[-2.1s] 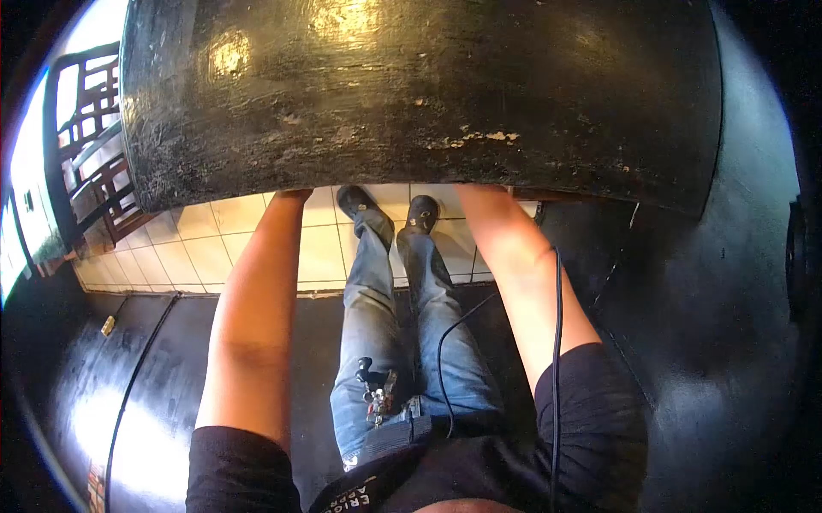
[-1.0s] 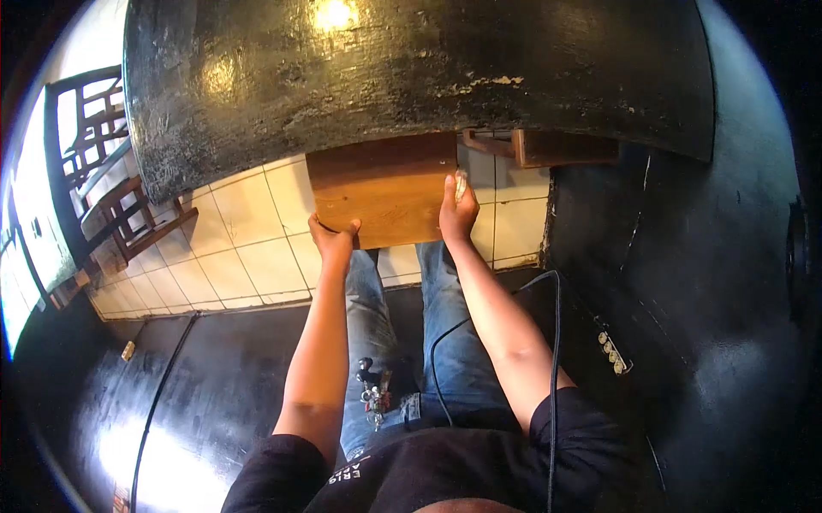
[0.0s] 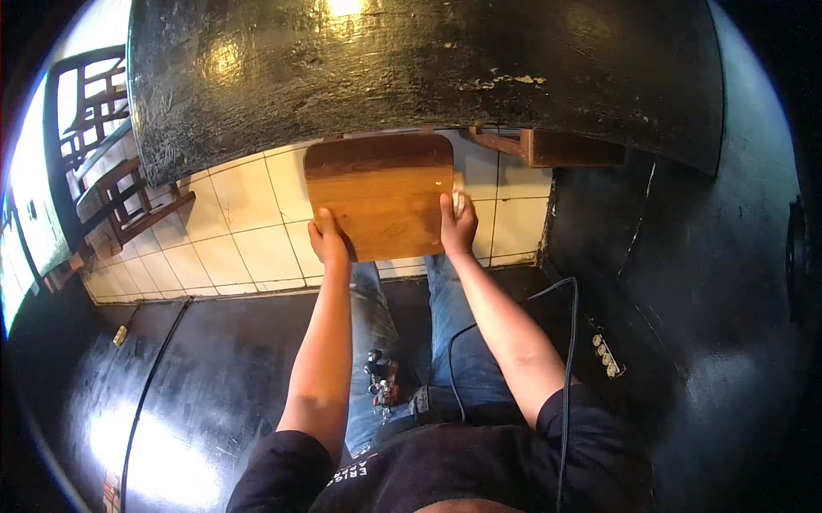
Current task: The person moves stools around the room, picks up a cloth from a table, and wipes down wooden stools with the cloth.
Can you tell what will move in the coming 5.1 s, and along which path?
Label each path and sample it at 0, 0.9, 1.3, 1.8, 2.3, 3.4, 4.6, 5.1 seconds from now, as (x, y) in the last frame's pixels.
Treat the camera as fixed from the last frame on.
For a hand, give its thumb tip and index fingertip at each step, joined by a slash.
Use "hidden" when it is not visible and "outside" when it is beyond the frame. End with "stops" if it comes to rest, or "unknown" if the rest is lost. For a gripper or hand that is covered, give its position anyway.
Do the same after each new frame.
wooden stool: (383, 198) (387, 196) (383, 199) (383, 199) (385, 197) (391, 192) (382, 196) (387, 244)
checkered cloth: (459, 201) (329, 174) (408, 198) (365, 151) (426, 196) (411, 225) (431, 177) (446, 266)
left hand: (335, 214)/(326, 211) (318, 215)/(320, 224) (321, 220)/(321, 223) (336, 225)/(323, 212) (332, 225)/(329, 214) (322, 227)/(340, 230) (317, 231)/(334, 236) (337, 272)/(342, 273)
right hand: (447, 195)/(456, 192) (347, 195)/(340, 182) (409, 208)/(409, 196) (344, 156)/(343, 136) (416, 211)/(410, 191) (402, 245)/(395, 226) (430, 190)/(434, 166) (444, 269)/(457, 251)

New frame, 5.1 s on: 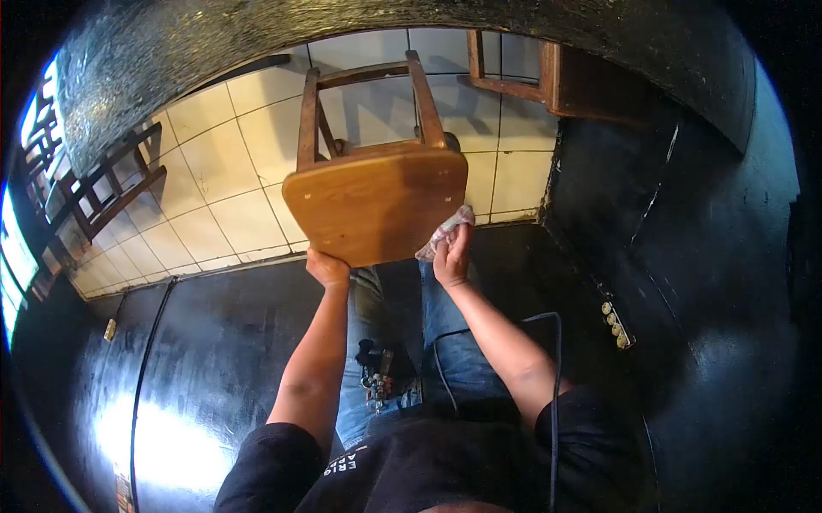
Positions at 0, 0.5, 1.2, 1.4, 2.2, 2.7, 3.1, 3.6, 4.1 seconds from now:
wooden stool: (375, 205) (372, 192) (363, 146) (363, 142) (354, 90) (361, 98) (357, 100) (322, 84) (331, 74)
checkered cloth: (446, 231) (446, 200) (436, 143) (437, 144) (416, 69) (405, 63) (395, 58) (380, 51) (460, 261)
left hand: (316, 244)/(323, 242) (309, 237)/(319, 229) (294, 192)/(305, 198) (294, 174)/(299, 188) (264, 78)/(262, 91) (268, 82)/(256, 91) (261, 74)/(250, 81) (258, 95)/(236, 97) (349, 266)/(327, 253)
right hand: (444, 234)/(458, 213) (452, 188)/(458, 178) (446, 128)/(451, 129) (447, 123)/(450, 123) (434, 38)/(444, 26) (410, 22)/(431, 6) (410, 14)/(436, 0) (398, 10)/outside (446, 243)/(472, 234)

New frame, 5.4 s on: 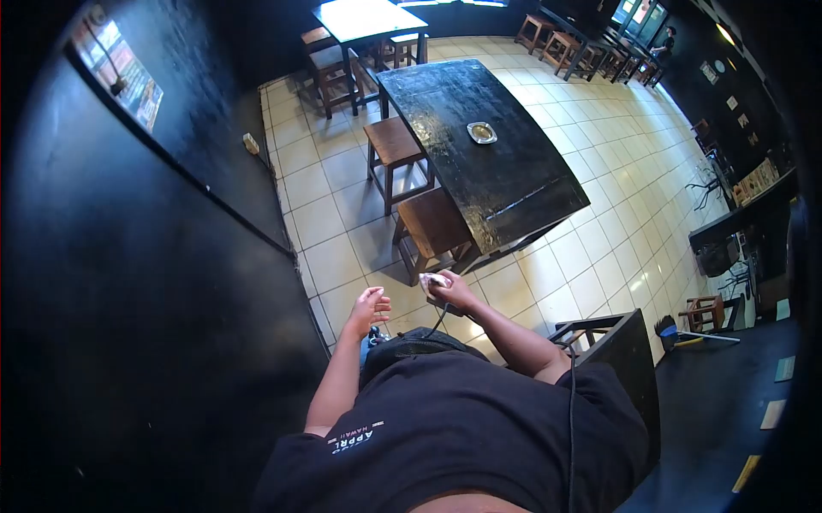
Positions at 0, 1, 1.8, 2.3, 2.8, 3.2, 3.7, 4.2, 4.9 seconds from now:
wooden stool: (434, 222) (434, 222) (434, 222) (425, 223) (423, 221) (413, 232) (405, 236) stops
checkered cloth: (434, 282) (405, 207) (426, 209) (433, 227) (440, 243) (421, 263) (429, 238) (439, 263) (414, 208)
left hand: (379, 289)/(381, 290) (402, 208)/(404, 212) (414, 198)/(417, 191) (424, 199)/(415, 199) (420, 201)/(414, 204) (400, 213)/(397, 217) (392, 218)/(386, 222) (390, 217)/(383, 223) (384, 212)/(381, 220)
right hand: (430, 289)/(433, 284) (402, 214)/(411, 202) (422, 218)/(438, 224) (446, 221)/(452, 225) (441, 247)/(448, 253) (419, 264)/(426, 270) (419, 235)/(428, 237) (429, 255)/(437, 261) (400, 206)/(409, 202)

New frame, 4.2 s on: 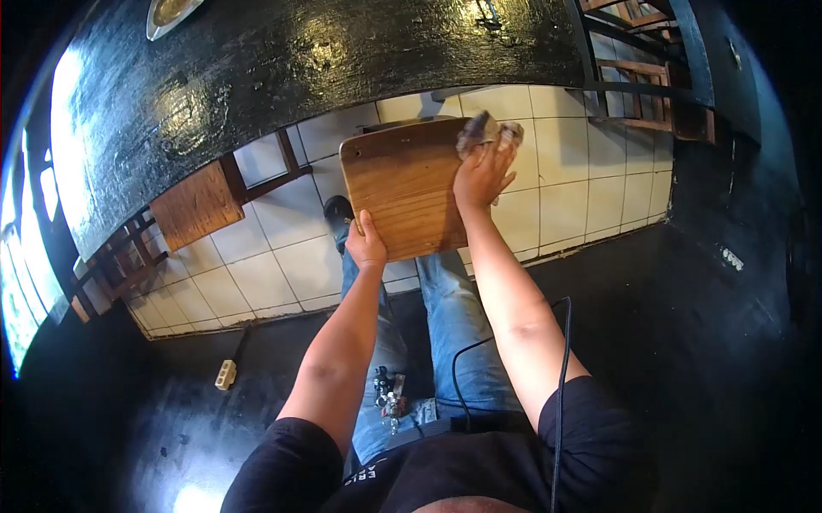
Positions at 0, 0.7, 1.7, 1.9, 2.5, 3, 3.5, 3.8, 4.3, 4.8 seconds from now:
wooden stool: (411, 190) (417, 188) (416, 188) (416, 185) (422, 183) (416, 182) (420, 182) stops
checkered cloth: (488, 139) (352, 162) hidden hidden hidden hidden (456, 163) (499, 178) (392, 148) (392, 170)
left hand: (364, 211)/(367, 218) (348, 218)/(357, 218) (347, 221)/(357, 221) (347, 223)/(358, 222) (351, 223)/(354, 222) (354, 223)/(354, 222) (354, 222)/(347, 225) (359, 219)/(356, 222) stops
right hand: (467, 151)/(481, 138) (345, 192)/(337, 170) (471, 172)/(458, 175) (464, 173)/(455, 174) (443, 164)/(446, 155) (428, 164)/(425, 162) (455, 167)/(458, 161) (504, 174)/(501, 165) (385, 168)/(374, 159) (402, 213)/(392, 197)

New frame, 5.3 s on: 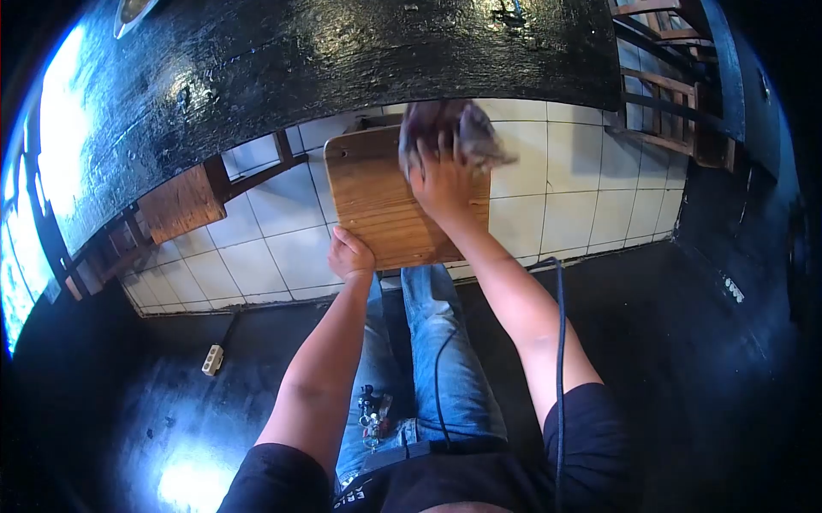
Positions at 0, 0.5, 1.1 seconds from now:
checkered cloth: (450, 136) (373, 183) (441, 170)
right hand: (413, 174)/(420, 146) (362, 233)/(356, 203) (401, 206)/(402, 175)

